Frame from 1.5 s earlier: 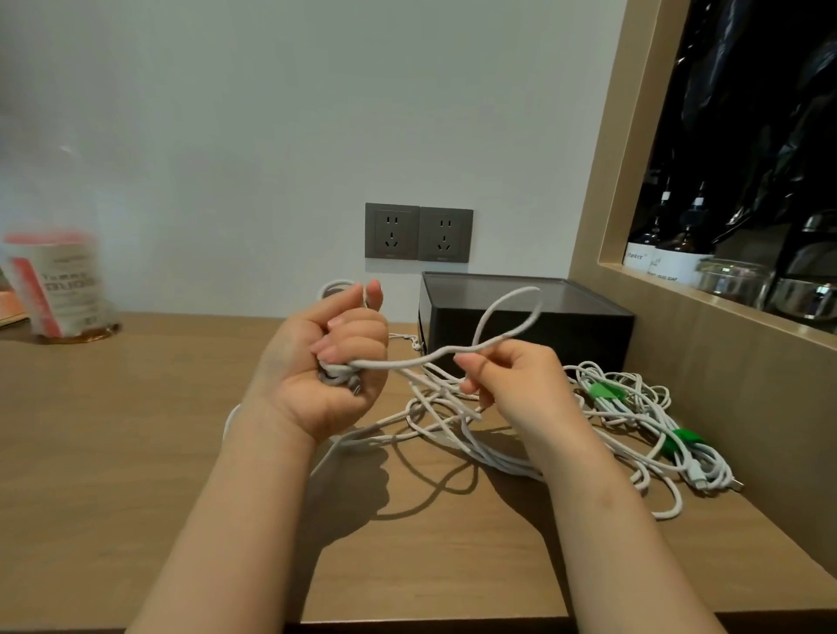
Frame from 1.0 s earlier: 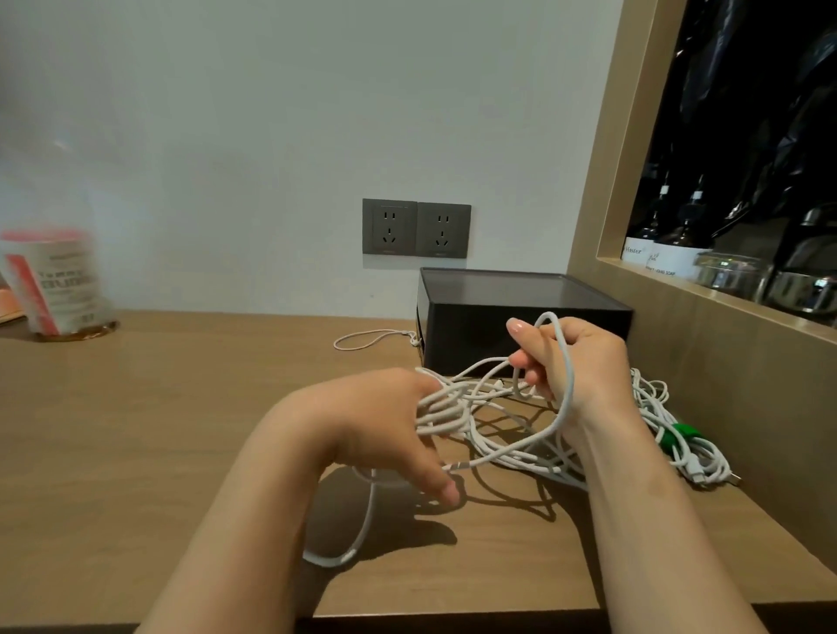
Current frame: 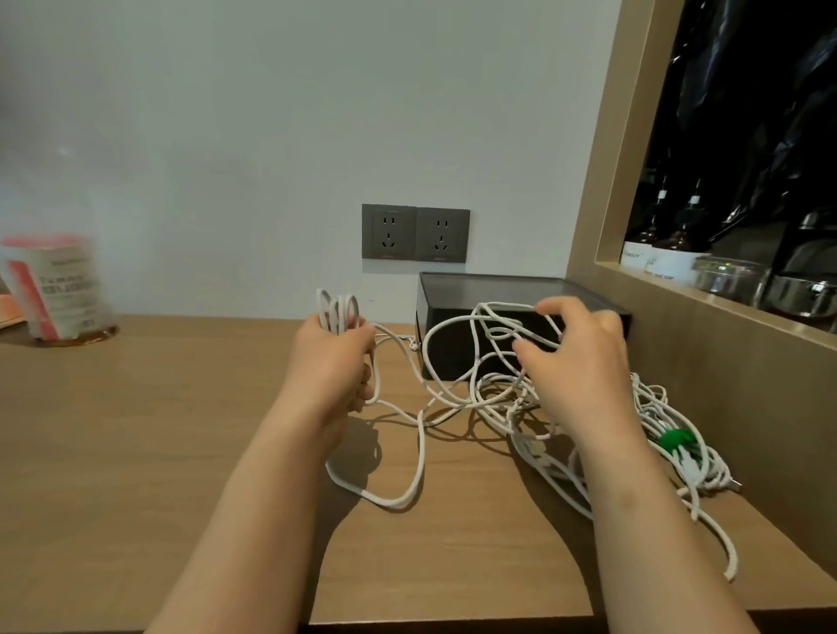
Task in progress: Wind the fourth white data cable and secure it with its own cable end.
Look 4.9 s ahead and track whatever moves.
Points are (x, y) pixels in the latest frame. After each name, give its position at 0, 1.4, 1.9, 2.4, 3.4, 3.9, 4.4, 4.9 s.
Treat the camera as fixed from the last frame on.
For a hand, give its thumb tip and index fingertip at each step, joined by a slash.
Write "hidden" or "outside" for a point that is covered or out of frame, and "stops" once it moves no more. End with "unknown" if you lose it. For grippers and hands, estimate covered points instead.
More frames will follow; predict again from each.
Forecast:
long white data cable: (464, 392) (490, 386) (483, 378) (442, 392) (469, 391) (467, 391) (446, 391) (428, 391)
left hand: (369, 333)/(366, 331) (450, 359)/(446, 379) (354, 307)/(358, 328) (349, 268)/(364, 314) (429, 287)/(418, 312) (441, 318)/(443, 335) (391, 283)/(413, 317) (377, 278)/(393, 305)
right hand: (521, 328)/(529, 296) (500, 314)/(502, 317) (536, 287)/(533, 308) (431, 384)/(426, 410) (475, 322)/(462, 294) (471, 314)/(455, 302) (457, 286)/(438, 266) (413, 331)/(389, 321)

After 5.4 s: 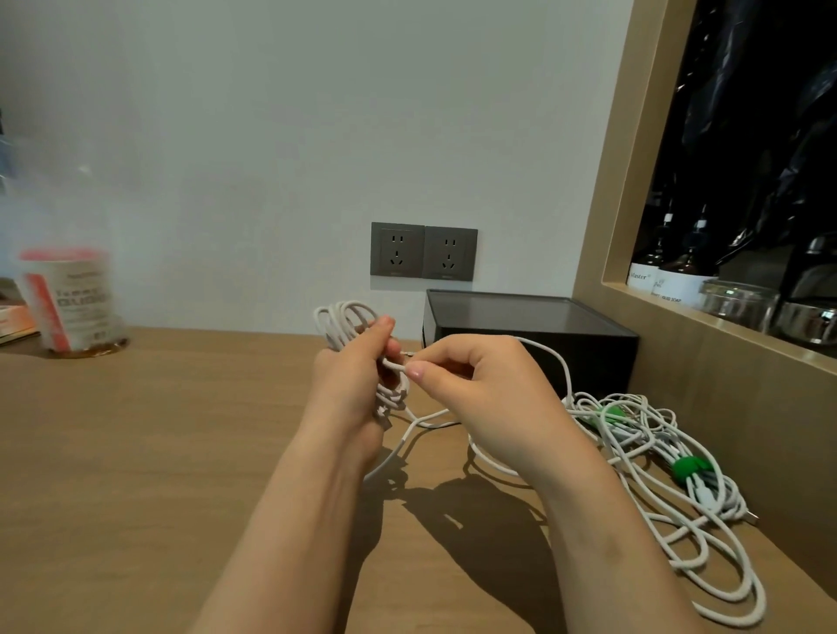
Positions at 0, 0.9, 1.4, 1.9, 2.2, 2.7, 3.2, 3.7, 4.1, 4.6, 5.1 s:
long white data cable: (438, 413) (467, 403) (480, 400) (485, 409) (472, 410) (488, 411) (469, 423) (489, 414) (486, 412) (461, 410) (482, 407)
left hand: (392, 319)/(395, 339) (340, 297)/(342, 329) (450, 361)/(427, 371) (482, 388)/(462, 408) (447, 346)/(444, 376) (413, 325)/(397, 348) (432, 337)/(421, 363) (476, 426)/(446, 439) (376, 339)/(373, 369) (409, 301)/(408, 342) (406, 319)/(401, 359)
right hand: (403, 360)/(392, 370) (455, 355)/(479, 381) (505, 325)/(499, 309) (513, 321)/(503, 316) (503, 346)/(487, 349) (531, 336)/(515, 358) (435, 362)/(422, 400) (491, 338)/(491, 348) (531, 346)/(534, 344) (460, 394)/(459, 390) (538, 352)/(544, 345)

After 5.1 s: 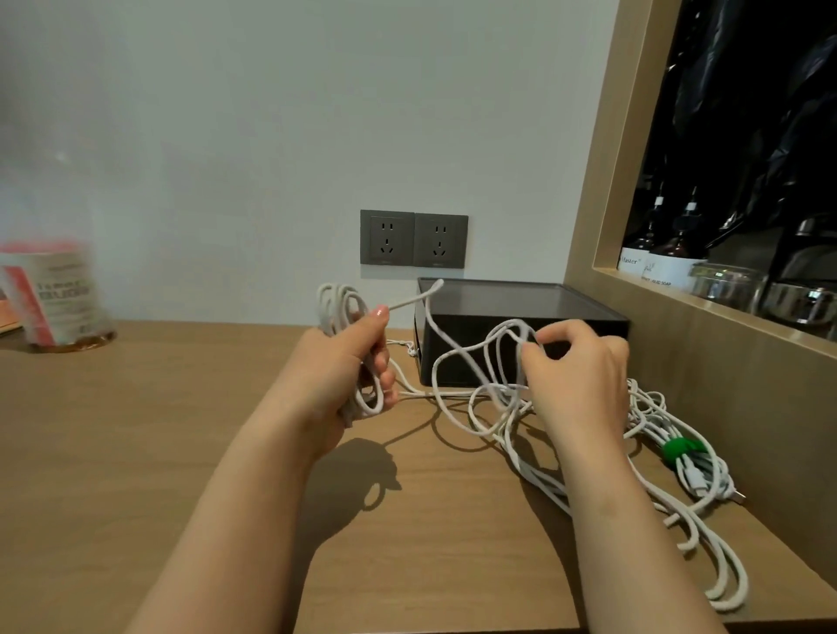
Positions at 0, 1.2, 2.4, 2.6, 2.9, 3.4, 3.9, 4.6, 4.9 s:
long white data cable: (471, 392) (461, 396) (427, 417) (437, 420) (441, 418) (415, 418) (415, 415) (437, 396) (439, 397)
left hand: (393, 305)/(387, 345) (416, 338)/(411, 346) (362, 304)/(357, 338) (361, 301)/(375, 327) (381, 328)/(386, 336) (385, 287)/(395, 339) (320, 307)/(326, 323) (381, 298)/(361, 299) (394, 310)/(377, 304)
right hand: (528, 336)/(533, 330) (485, 327)/(494, 339) (381, 354)/(365, 356) (438, 335)/(420, 349) (443, 327)/(421, 335) (375, 359)/(354, 350) (391, 390)/(388, 403) (456, 305)/(412, 341) (413, 339)/(406, 356)

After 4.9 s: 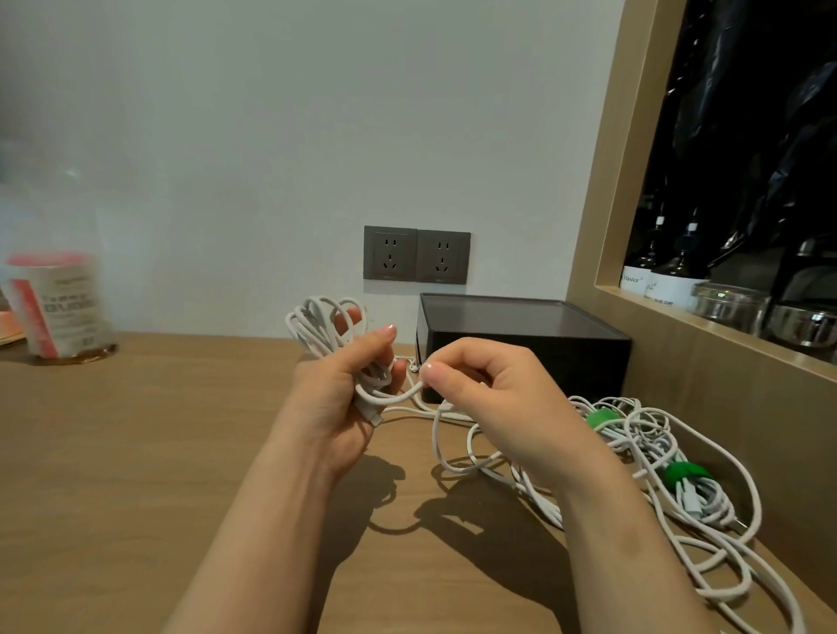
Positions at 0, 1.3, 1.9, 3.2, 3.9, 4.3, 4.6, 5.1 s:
long white data cable: (442, 418) (455, 424) (411, 425) (463, 401) (468, 404) (467, 404) (470, 402) (454, 411)
left hand: (397, 330)/(381, 323) (462, 404)/(445, 408) (338, 322)/(330, 331) (460, 396)/(431, 401) (437, 378)/(424, 390) (440, 345)/(396, 370) (410, 341)/(376, 369) (406, 311)/(393, 341)
right hand: (416, 360)/(410, 377) (448, 325)/(433, 336) (397, 412)/(389, 405) (496, 362)/(485, 328) (483, 349)/(476, 331) (468, 339)/(475, 331) (481, 329)/(470, 301) (437, 364)/(426, 366)

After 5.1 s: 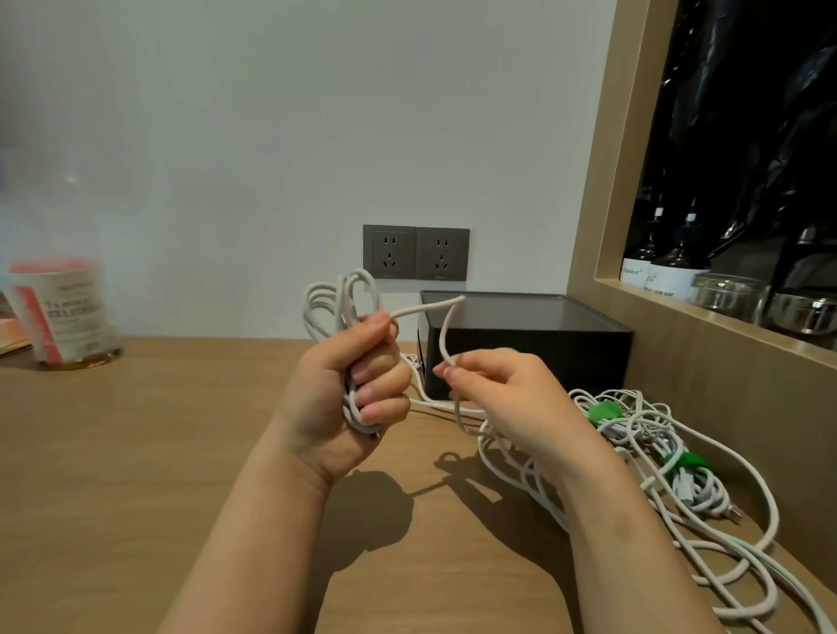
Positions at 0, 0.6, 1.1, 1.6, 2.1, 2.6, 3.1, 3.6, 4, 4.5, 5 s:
long white data cable: (455, 405) (458, 412) (446, 420) (424, 421) (434, 423) (469, 413) (492, 426) (481, 430) (471, 433) (449, 425) (440, 326)
left hand: (405, 307)/(392, 338) (442, 364)/(435, 358) (419, 335)/(429, 366) (396, 344)/(398, 355) (332, 324)/(337, 343) (389, 335)/(360, 345) (484, 434)/(481, 421) (461, 419)/(454, 424) (435, 388)/(437, 393) (423, 365)/(415, 377) (423, 181)/(409, 192)
right hand: (437, 360)/(426, 362) (473, 323)/(448, 314) (422, 367)/(403, 370) (394, 398)/(384, 404) (419, 409)/(445, 423) (518, 344)/(511, 346) (493, 323)/(490, 324) (493, 325)/(481, 331) (471, 365)/(509, 299) (456, 478)/(460, 435) (482, 410)/(461, 368)

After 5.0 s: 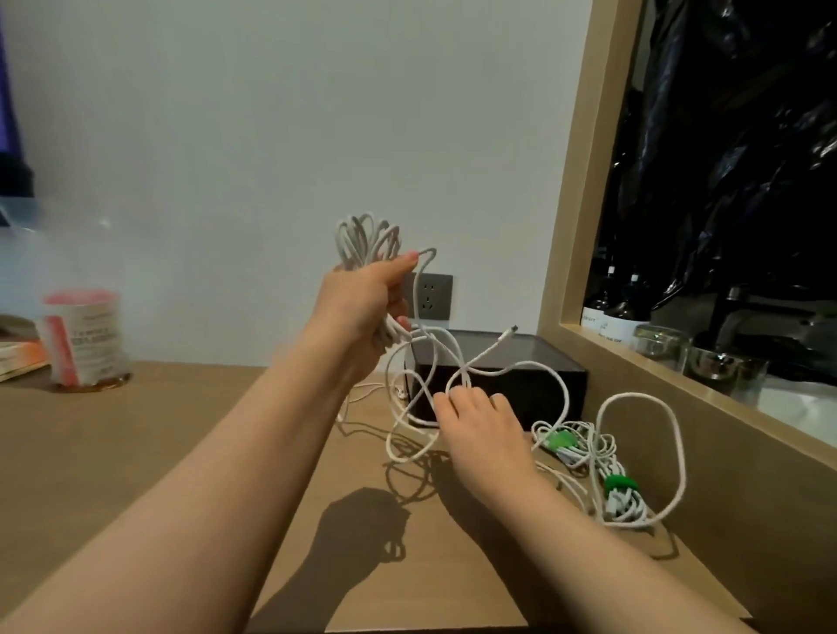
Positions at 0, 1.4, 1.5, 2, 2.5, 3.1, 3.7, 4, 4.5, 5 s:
long white data cable: (425, 366) (454, 378) (475, 379) (528, 325) (406, 408) (494, 367) (448, 445) (460, 463) (456, 475) (441, 496)
left hand: (416, 259)/(405, 270) (470, 260)/(473, 268) (460, 264)/(461, 274) (432, 285)/(433, 280) (412, 249)/(412, 249) (401, 361)/(404, 349) (399, 373)/(398, 377) (440, 454)/(437, 450) (347, 435)/(352, 431) (362, 435)/(366, 432)
right hand: (458, 436)/(442, 400) (483, 309)/(474, 325) (524, 322)/(514, 328) (631, 270)/(607, 268) (404, 403)/(424, 347) (566, 319)/(554, 314) (454, 480)/(480, 408) (486, 425)/(481, 433) (485, 417)/(502, 370) (456, 504)/(465, 486)

